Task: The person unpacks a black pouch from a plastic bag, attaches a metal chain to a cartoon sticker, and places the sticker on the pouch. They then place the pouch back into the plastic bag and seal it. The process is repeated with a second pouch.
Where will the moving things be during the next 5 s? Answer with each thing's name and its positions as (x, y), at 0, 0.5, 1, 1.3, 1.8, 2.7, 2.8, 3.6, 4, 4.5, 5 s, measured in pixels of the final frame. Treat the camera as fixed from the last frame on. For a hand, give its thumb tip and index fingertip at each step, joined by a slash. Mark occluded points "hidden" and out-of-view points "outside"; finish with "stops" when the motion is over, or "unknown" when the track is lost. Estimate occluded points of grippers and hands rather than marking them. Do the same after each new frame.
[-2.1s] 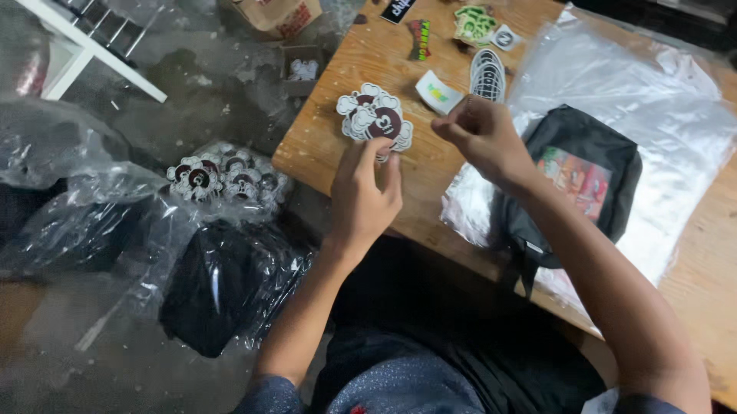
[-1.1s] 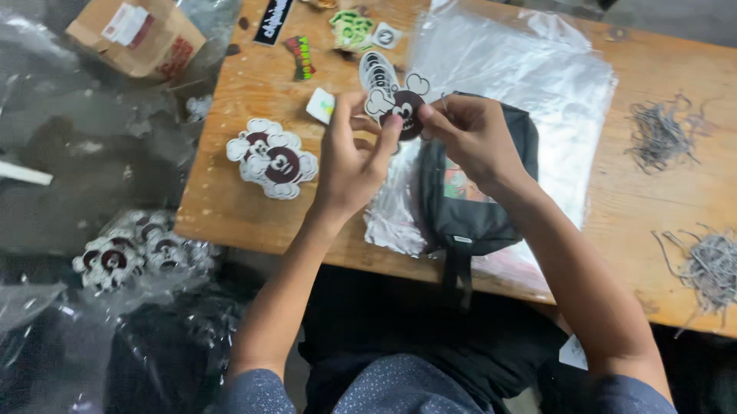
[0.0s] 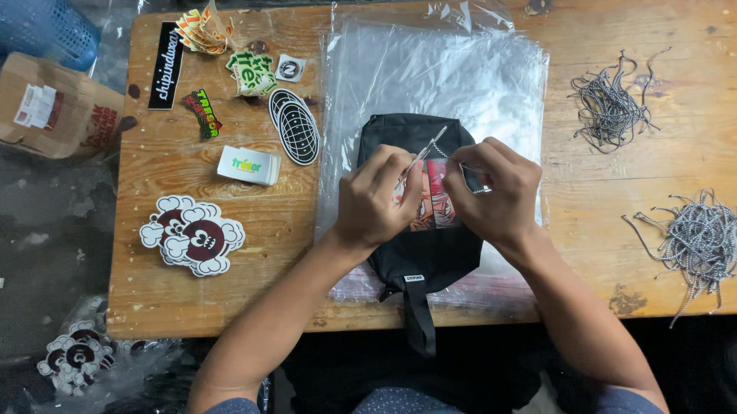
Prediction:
black pouch with anime print: (419, 205) (419, 205) (419, 205) (419, 205) (429, 152) (436, 112) stops
cartoon skull-and-crossbones tag: (419, 159) (425, 162) (434, 165) (450, 180) (443, 153) (455, 146) (453, 145) (440, 166) (439, 165) (436, 165) (433, 166)
thin gray tag cord: (451, 159) (436, 145) (485, 138) (490, 181) (486, 137) hidden hidden (442, 183) (439, 172) (432, 171) (427, 168)
left hand: (419, 158)/(416, 169) (427, 166)/(426, 168) (428, 174)/(427, 175) (408, 169)/(395, 153) (369, 135)/(356, 116) (437, 193)/(410, 200) (438, 195)/(416, 202) (427, 162)/(421, 172) (430, 163)/(420, 168) (427, 166)/(420, 157) (421, 163)/(406, 156)
right hand: (457, 159)/(452, 164) (445, 158)/(445, 128) (508, 124)/(497, 119) (499, 149)/(496, 147) (505, 109)/(500, 115) (450, 201)/(449, 194) (448, 202)/(446, 195) (465, 184)/(450, 175) (455, 161)/(449, 156) (432, 171)/(434, 160) (424, 168)/(420, 161)

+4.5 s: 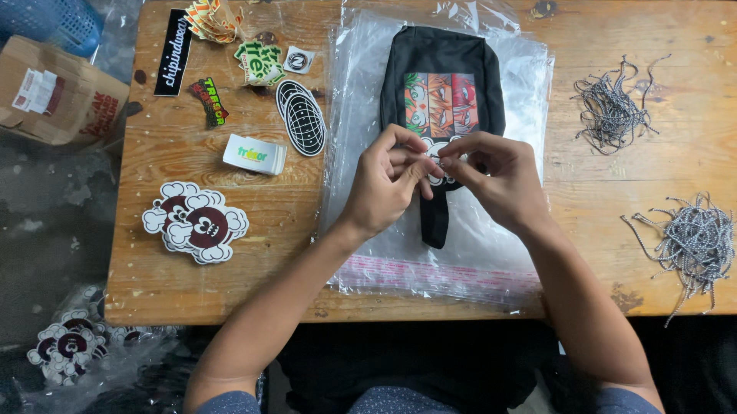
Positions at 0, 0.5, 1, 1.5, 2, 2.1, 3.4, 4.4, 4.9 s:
left hand: (434, 158)/(427, 150) (429, 156)/(414, 148) (428, 170)/(430, 155) (424, 168)/(443, 159) (418, 166)/(418, 174) (422, 171)/(424, 179) (426, 169)/(427, 171) (429, 160)/(431, 165) (431, 163)/(435, 167)
right hand: (439, 164)/(441, 154) (431, 161)/(427, 155) (442, 169)/(433, 168) (433, 168)/(428, 171) (439, 163)/(443, 167) (439, 167)/(444, 170) (439, 167)/(436, 176) (439, 165)/(434, 159) (450, 162)/(445, 160)

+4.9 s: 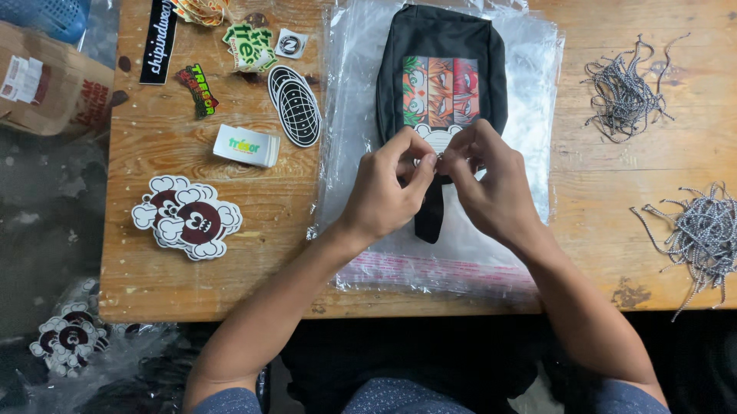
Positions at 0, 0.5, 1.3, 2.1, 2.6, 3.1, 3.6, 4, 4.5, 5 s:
cartoon skull-and-crossbones tag: (441, 147) (441, 147) (456, 150) (460, 129) (412, 145) (456, 126) (413, 135) (420, 152) (420, 152) (448, 131)
thin gray tag cord: (439, 161) (442, 164) (444, 179) (445, 173) (439, 179) (446, 173) stops
left hand: (431, 155)/(435, 159) (427, 156)/(431, 162) (404, 129)/(369, 108) (410, 152)/(379, 103) (372, 148)/(376, 133) (385, 139)/(396, 126) (353, 149)/(362, 132) (202, 189)/(203, 176) (208, 187)/(212, 183) (391, 147)/(373, 123)
right hand: (451, 153)/(446, 151) (463, 148)/(457, 144) (500, 113)/(511, 116) (490, 112)/(500, 76) (466, 132)/(491, 108) (471, 129)/(489, 128) (399, 125)/(408, 115) (260, 170)/(252, 149) (267, 162)/(265, 157) (464, 108)/(518, 117)

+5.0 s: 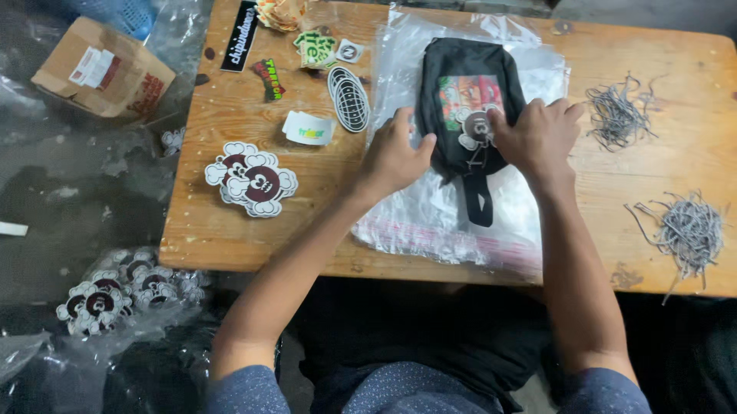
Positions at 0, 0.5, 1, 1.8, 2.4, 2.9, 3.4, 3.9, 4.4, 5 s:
black pouch with anime print: (471, 106) (511, 105) (579, 253) (549, 297) (500, 206) (505, 154) (506, 137) (492, 117) stops
cartoon skull-and-crossbones tag: (478, 127) (535, 141) (606, 280) (579, 319) (523, 226) (519, 169) (514, 153) (487, 139) stops
thin gray tag cord: (473, 160) (513, 188) (603, 333) (587, 374) (515, 271) (498, 200) (497, 184) (488, 170) stops
clear plastic bag: (463, 144) (463, 144) (463, 144) (469, 145) (471, 152) (478, 160) (470, 146) stops
left hand: (429, 136)/(414, 118) (502, 126)/(480, 131) (444, 214)/(441, 194) (494, 197)/(484, 198) (494, 204)/(509, 203) (496, 267)/(489, 203) (419, 233)/(406, 216) (404, 227)/(395, 223) (405, 237)/(392, 231) (300, 164)/(296, 156)
right hand: (489, 114)/(532, 125) (564, 136)/(584, 121) (602, 283)/(610, 259) (582, 326)/(589, 306) (518, 226)/(526, 210) (503, 198)/(511, 186) (509, 177)/(513, 177) (515, 186)/(527, 187) (499, 248)/(541, 221) (332, 153)/(319, 130)

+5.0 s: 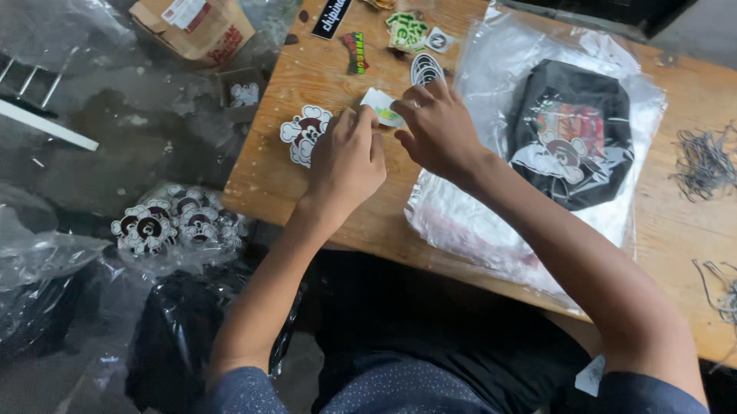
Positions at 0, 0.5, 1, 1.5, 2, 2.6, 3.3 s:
white sticker with green logo: (382, 109) (382, 109) (382, 105) (378, 105) (377, 106) (544, 180) (570, 292)
left hand: (374, 138)/(372, 129) (362, 127)/(364, 125) (372, 128)/(370, 131) (364, 132)/(361, 137) (365, 134)/(362, 140) (519, 169)/(519, 181) (532, 223)/(552, 223)
right hand: (402, 135)/(395, 110) (402, 118)/(402, 118) (395, 118)/(400, 122) (387, 122)/(392, 113) (389, 122)/(390, 119) (567, 195)/(565, 177) (615, 315)/(600, 299)

